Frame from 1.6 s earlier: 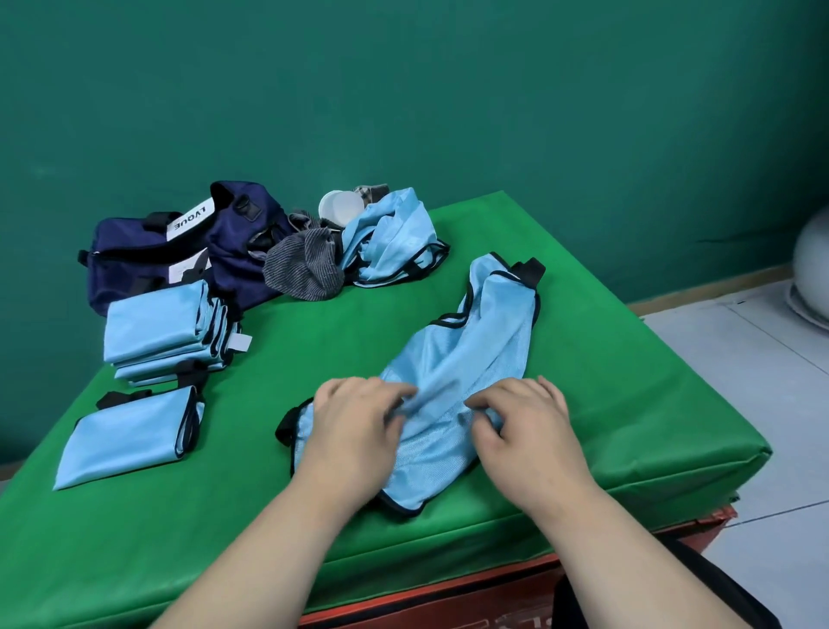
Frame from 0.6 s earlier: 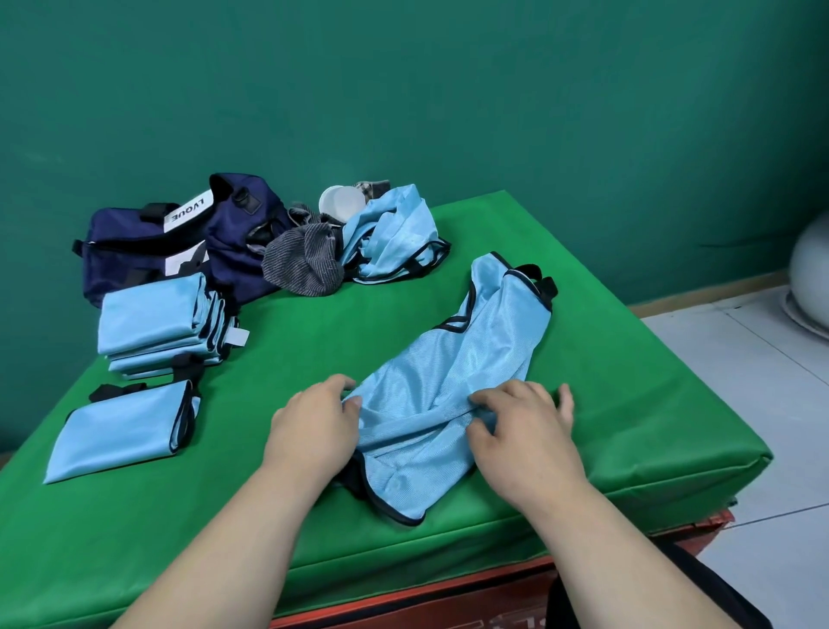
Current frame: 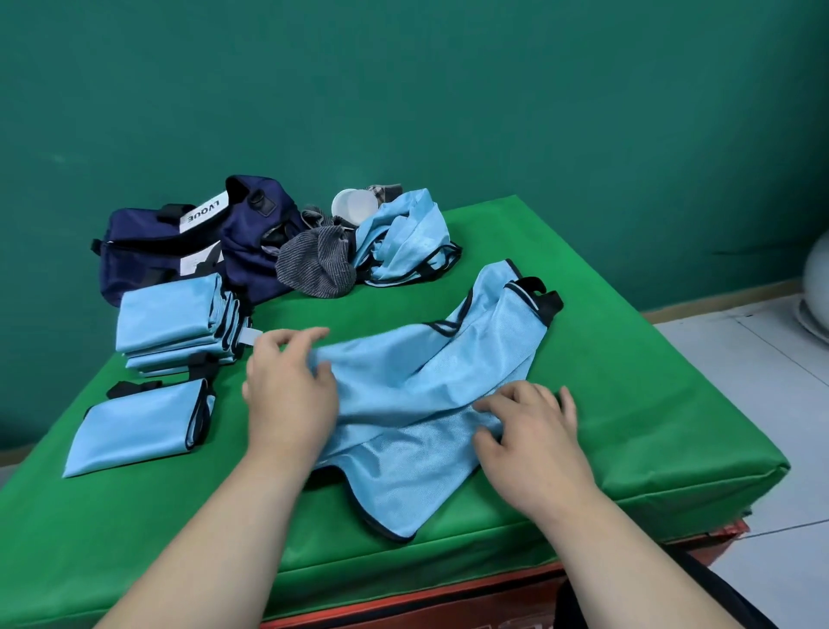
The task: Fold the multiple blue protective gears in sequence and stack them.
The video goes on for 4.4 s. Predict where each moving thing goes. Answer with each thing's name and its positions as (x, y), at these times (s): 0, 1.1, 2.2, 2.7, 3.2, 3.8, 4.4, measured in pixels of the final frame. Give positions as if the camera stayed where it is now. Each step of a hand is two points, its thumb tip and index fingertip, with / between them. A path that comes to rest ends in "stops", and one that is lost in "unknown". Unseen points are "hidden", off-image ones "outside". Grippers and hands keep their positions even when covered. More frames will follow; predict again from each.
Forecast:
light blue vest with black trim: (434, 386) (433, 388) (443, 385) (434, 385) (432, 366) (391, 381) (350, 393)
left hand: (320, 361)/(324, 332) (372, 362)/(373, 342) (386, 400)/(393, 390) (404, 505)/(394, 493) (347, 391)/(345, 397) (287, 424)/(296, 409) (314, 468)/(321, 419)
right hand: (479, 425)/(471, 404) (482, 422)/(473, 413) (483, 419)/(472, 408) (482, 420)/(474, 411) (445, 451)/(434, 396) (349, 495)/(349, 427) (367, 393)/(362, 399)

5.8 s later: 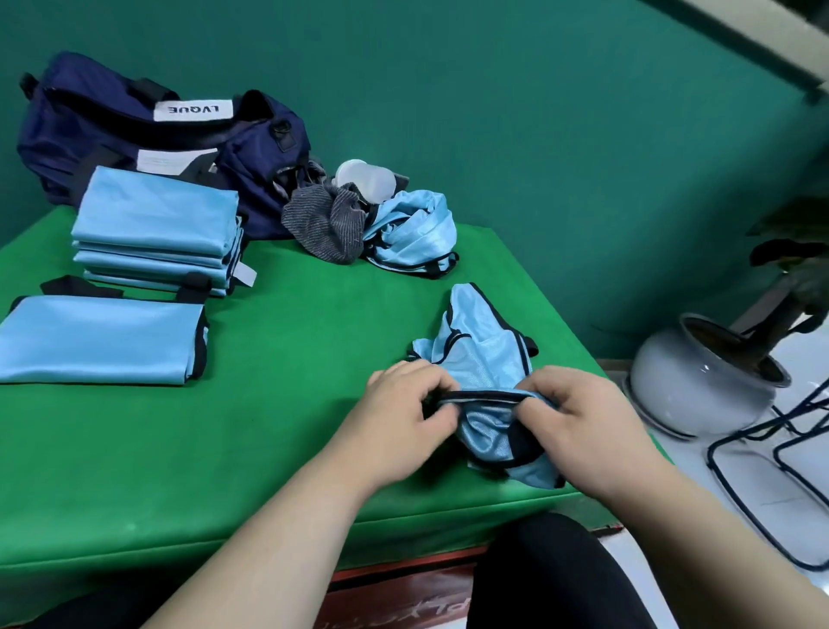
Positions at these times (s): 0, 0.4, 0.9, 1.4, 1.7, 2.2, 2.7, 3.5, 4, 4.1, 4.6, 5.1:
light blue vest with black trim: (482, 379) (535, 433) (626, 482) (721, 557) outside (732, 607) (535, 490) (626, 453) outside outside outside outside
left hand: (461, 405)/(459, 405) (522, 441)/(499, 405) (544, 378)/(573, 366) (626, 319)/(622, 318) (795, 247)/outside (763, 257)/(717, 235) (389, 551)/(399, 480) (329, 154)/(389, 152) unknown
right hand: (521, 408)/(520, 416) (560, 405)/(553, 406) (737, 397)/(737, 402) (821, 393)/(789, 394) outside (787, 274)/(752, 271) (646, 351)/(650, 366) (808, 228)/(802, 229) outside outside outside outside

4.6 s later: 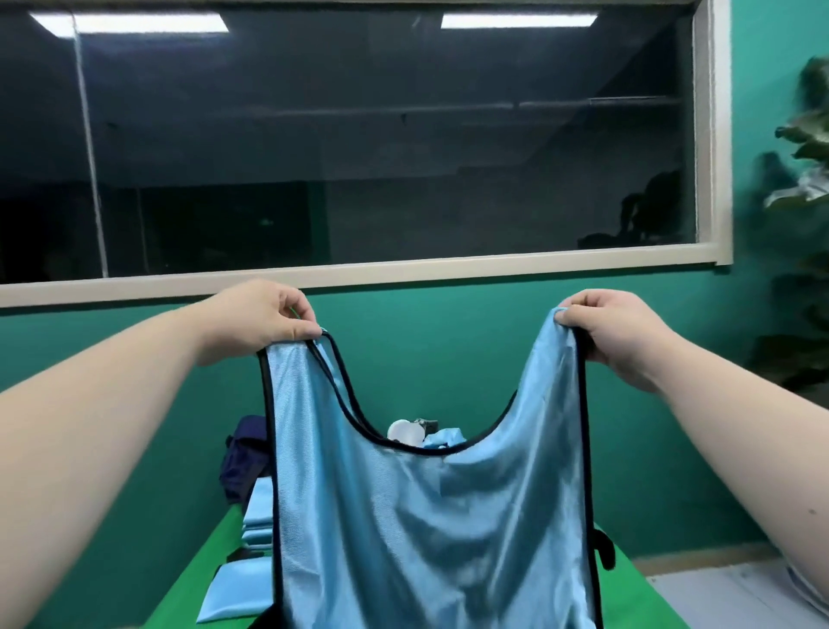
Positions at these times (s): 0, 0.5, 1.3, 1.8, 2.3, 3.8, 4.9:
light blue vest with black trim: (434, 545) (438, 485) (436, 430) (427, 458) (424, 516) (424, 517) (427, 491)
left hand: (324, 332)/(310, 336) (348, 303)/(344, 306) (379, 318)/(377, 320) (382, 351)/(381, 352) (396, 475)/(397, 475) (399, 605)/(392, 602) (393, 550)/(399, 546)
right hand: (557, 320)/(554, 320) (512, 299)/(515, 291) (474, 313)/(475, 309) (458, 346)/(458, 345) (460, 457)/(453, 452) (473, 592)/(477, 604) (462, 559)/(455, 556)

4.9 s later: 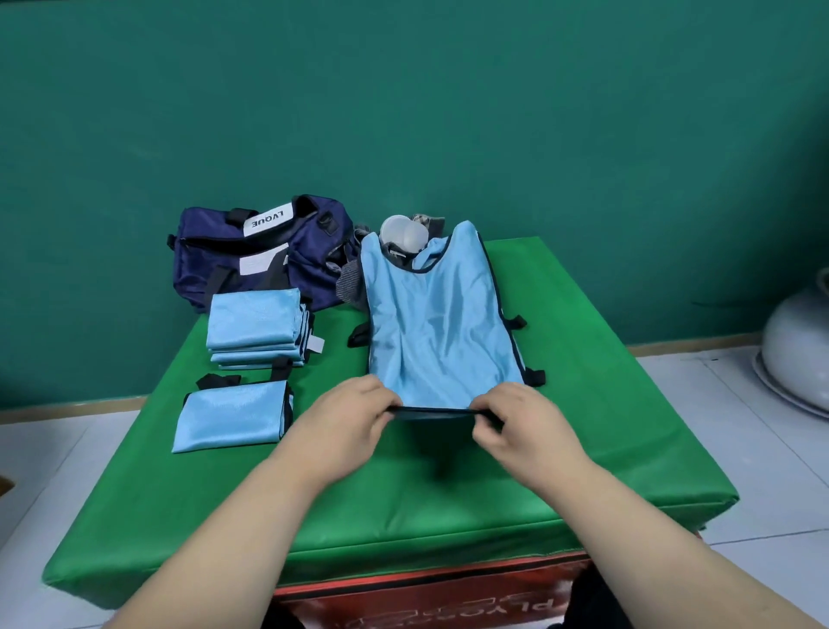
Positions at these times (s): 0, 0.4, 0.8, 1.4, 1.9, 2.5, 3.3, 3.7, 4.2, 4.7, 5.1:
light blue vest with black trim: (438, 337) (446, 320) (439, 355) (458, 340) (466, 254) (459, 272) (550, 39) (528, 138) (461, 97) (463, 125) (476, 412)
left hand: (391, 410)/(399, 404) (391, 334)/(400, 326) (354, 384)/(362, 380) (312, 296)/(334, 292) (197, 47)/(217, 42) outside unknown
right hand: (482, 421)/(472, 414) (479, 423)/(482, 429) (525, 479)/(521, 473) (599, 313)/(594, 309) (696, 46)/(694, 25) outside unknown

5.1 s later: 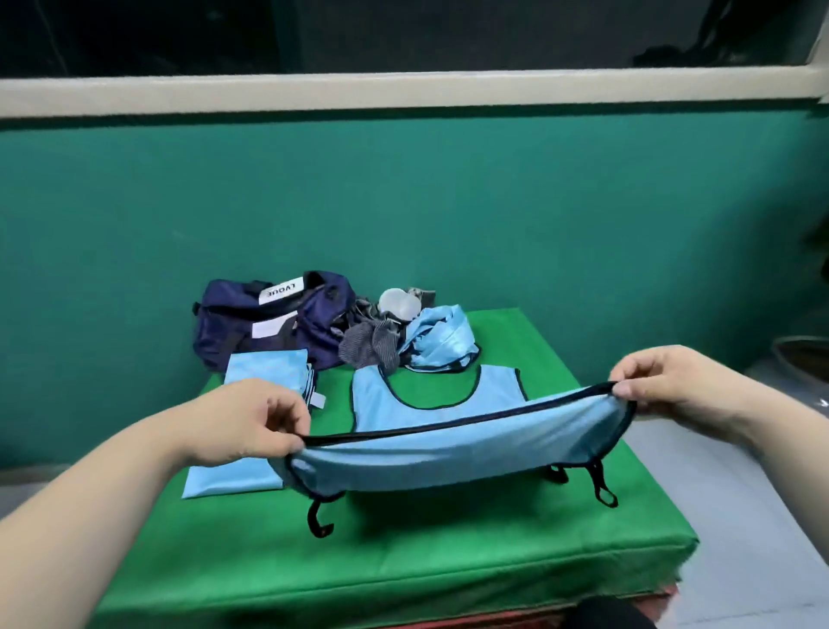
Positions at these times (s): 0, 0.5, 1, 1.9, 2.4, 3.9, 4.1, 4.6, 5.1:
light blue vest with black trim: (453, 441) (450, 471) (452, 459) (457, 454) (457, 454) (456, 455) (451, 450) (454, 458) (459, 459)
left hand: (296, 449)/(306, 441) (325, 414)/(332, 410) (366, 396)/(370, 391) (354, 488)/(352, 470) (334, 503)/(337, 472) (316, 520)/(329, 500) (383, 508)/(385, 500) (560, 486)/(545, 463) (569, 479)/(552, 446)
right hand: (614, 402)/(617, 397) (554, 384)/(556, 385) (515, 383)/(518, 384) (369, 469)/(370, 447) (352, 486)/(359, 451) (369, 486)/(384, 449) (427, 478)/(442, 448) (591, 488)/(601, 471) (630, 502)/(623, 491)

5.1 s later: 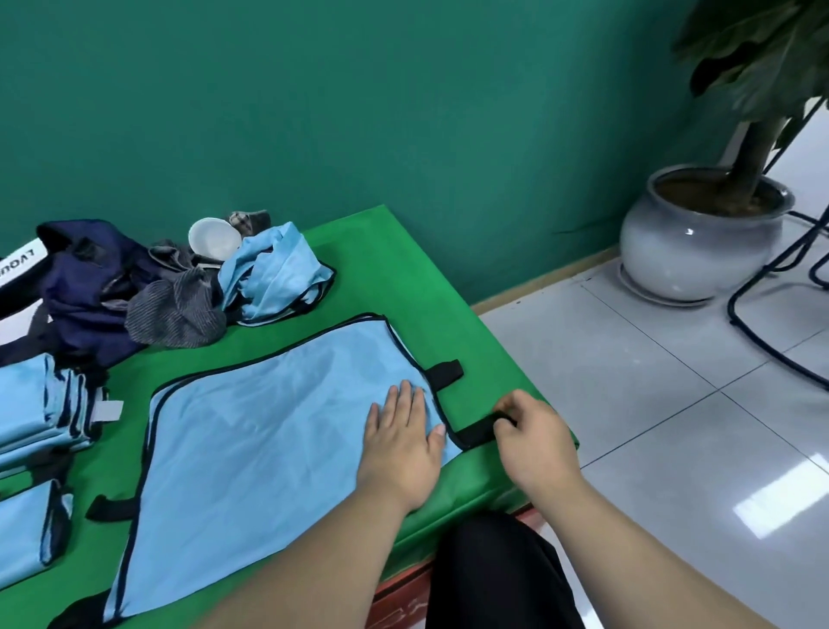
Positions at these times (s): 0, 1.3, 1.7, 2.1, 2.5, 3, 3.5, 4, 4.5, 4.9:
light blue vest with black trim: (278, 454) (275, 453) (263, 458) (263, 458) (268, 457) (268, 452) (269, 449) (255, 504) (265, 486) (283, 437)
left hand: (435, 419)/(415, 381) (437, 424)/(416, 383) (386, 424)/(400, 386) (244, 583)/(251, 541) (145, 622)/(152, 588) (139, 620)/(136, 608) (141, 615)/(131, 612) outside (85, 560)/(67, 566) (134, 447)/(137, 440)
right hand: (503, 425)/(495, 413) (455, 369)/(459, 352) (459, 401)/(447, 385) (420, 485)/(402, 473) (448, 465)/(426, 454) (451, 460)/(436, 452) (445, 454)/(440, 452) (477, 479)/(465, 473) (443, 403)/(441, 403) (402, 349)/(401, 346)

